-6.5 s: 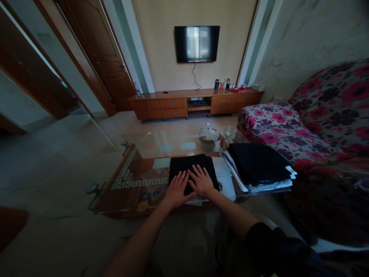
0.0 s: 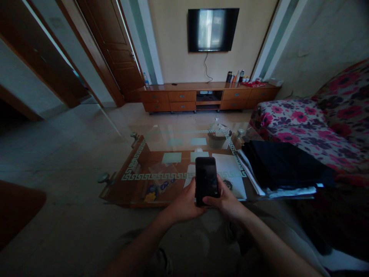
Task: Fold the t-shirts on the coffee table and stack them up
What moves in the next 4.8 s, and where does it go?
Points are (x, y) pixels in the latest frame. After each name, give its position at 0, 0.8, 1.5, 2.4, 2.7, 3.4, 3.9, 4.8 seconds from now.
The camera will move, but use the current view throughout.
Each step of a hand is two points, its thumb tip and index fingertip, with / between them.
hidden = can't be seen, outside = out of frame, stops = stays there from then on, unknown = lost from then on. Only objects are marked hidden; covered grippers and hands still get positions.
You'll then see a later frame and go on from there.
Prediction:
black smartphone: (206, 181) (208, 185) (208, 185) (208, 184) (205, 189) (210, 183) stops
left hand: (208, 210)/(206, 182) (213, 210)/(209, 183) (209, 211)/(208, 182) (212, 212)/(209, 180) (206, 194)/(193, 164) (206, 199)/(198, 171) stops
right hand: (204, 200)/(207, 174) (207, 196)/(207, 177) (208, 197)/(208, 179) (208, 195)/(208, 178) (204, 194)/(204, 181) (212, 195)/(211, 173) stops

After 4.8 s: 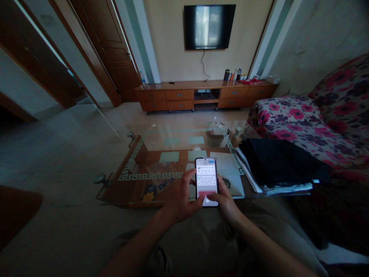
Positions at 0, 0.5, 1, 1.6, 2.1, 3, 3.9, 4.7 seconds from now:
left hand: (203, 197)/(196, 171) (203, 197)/(196, 171) (203, 197)/(196, 171) (202, 197)/(196, 172) (203, 197)/(196, 172) (202, 197)/(202, 177) (203, 197)/(199, 172) (203, 197)/(198, 172)

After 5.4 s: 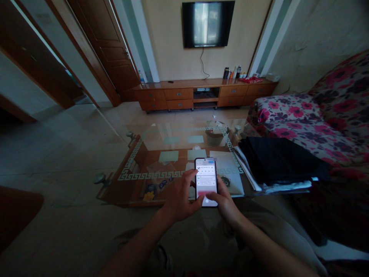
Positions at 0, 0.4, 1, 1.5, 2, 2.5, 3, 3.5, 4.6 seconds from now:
left hand: (202, 197)/(197, 172) (202, 196)/(203, 180) (202, 197)/(197, 172) (202, 197)/(197, 172) (202, 197)/(197, 172) (202, 197)/(197, 172) (202, 197)/(196, 171) (202, 197)/(196, 171) (194, 192)/(191, 171)

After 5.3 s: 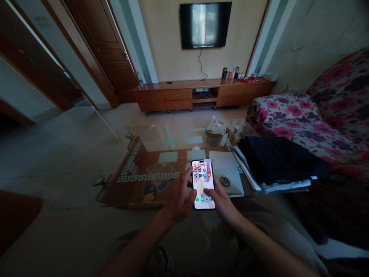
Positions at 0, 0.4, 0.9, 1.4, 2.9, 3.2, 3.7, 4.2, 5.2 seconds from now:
black smartphone: (204, 185) (203, 185) (204, 184) (204, 184) (258, 197) (284, 221) (247, 213) (223, 210) (217, 211)
left hand: (195, 191)/(192, 169) (196, 191)/(191, 168) (196, 193)/(191, 169) (196, 193)/(191, 170) (202, 203)/(205, 179) (206, 207)/(211, 184) (207, 212)/(213, 189) (209, 228)/(214, 195) (208, 223)/(212, 192)
right hand: (204, 189)/(203, 176) (204, 190)/(203, 176) (205, 191)/(205, 177) (205, 192)/(204, 177) (262, 216)/(260, 185) (289, 232)/(285, 203) (254, 221)/(244, 195) (223, 219)/(225, 193) (220, 220)/(220, 191)

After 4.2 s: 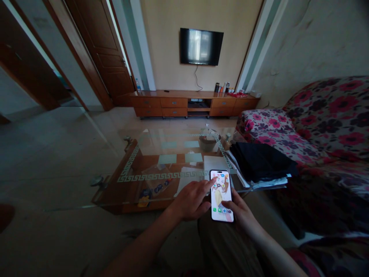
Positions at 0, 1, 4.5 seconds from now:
left hand: (212, 206)/(215, 180) (210, 204)/(213, 180) (197, 181)/(193, 183)
right hand: (222, 200)/(222, 184) (220, 200)/(219, 181) (256, 156)/(257, 157)

